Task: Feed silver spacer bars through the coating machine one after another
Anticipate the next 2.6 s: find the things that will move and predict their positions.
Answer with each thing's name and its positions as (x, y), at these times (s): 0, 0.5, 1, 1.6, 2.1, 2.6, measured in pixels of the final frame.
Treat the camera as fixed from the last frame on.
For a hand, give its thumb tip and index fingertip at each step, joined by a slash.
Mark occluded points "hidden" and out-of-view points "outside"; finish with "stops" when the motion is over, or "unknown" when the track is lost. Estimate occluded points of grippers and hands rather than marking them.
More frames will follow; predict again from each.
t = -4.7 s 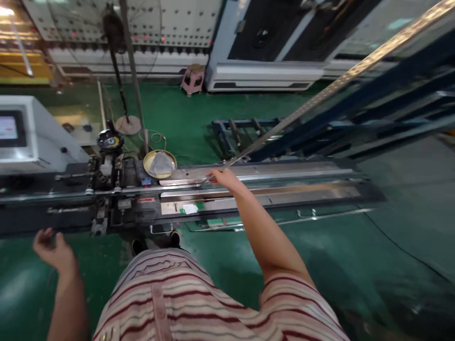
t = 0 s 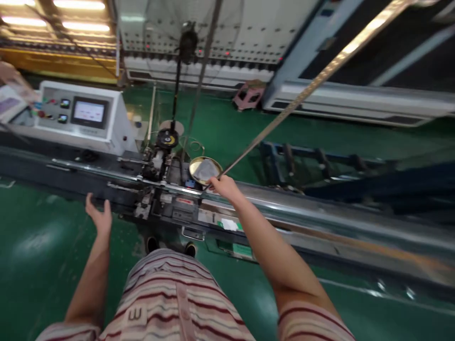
silver spacer bar frame: hidden hidden (135, 132) (322, 200) (345, 224) (257, 206)
left hand: (106, 201)/(89, 195) (71, 235)/(65, 230) (67, 197)/(58, 191) (193, 175)/(165, 159) (274, 189)/(267, 168) (232, 180)/(230, 163)

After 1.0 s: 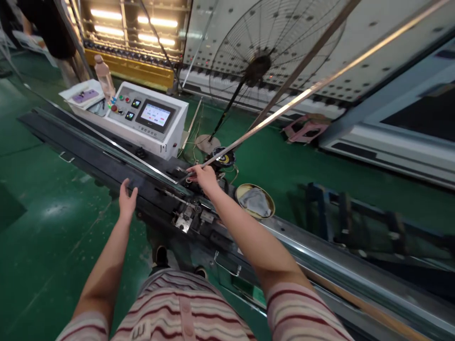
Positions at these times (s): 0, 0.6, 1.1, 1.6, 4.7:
silver spacer bar frame: (235, 145) outside outside (356, 270) (220, 147)
left hand: (137, 187)/(129, 179) (311, 213)/(272, 184) (423, 266)/(418, 234) (349, 231)/(353, 210) (120, 230)/(116, 223)
right hand: (193, 169)/(187, 171) outside unknown

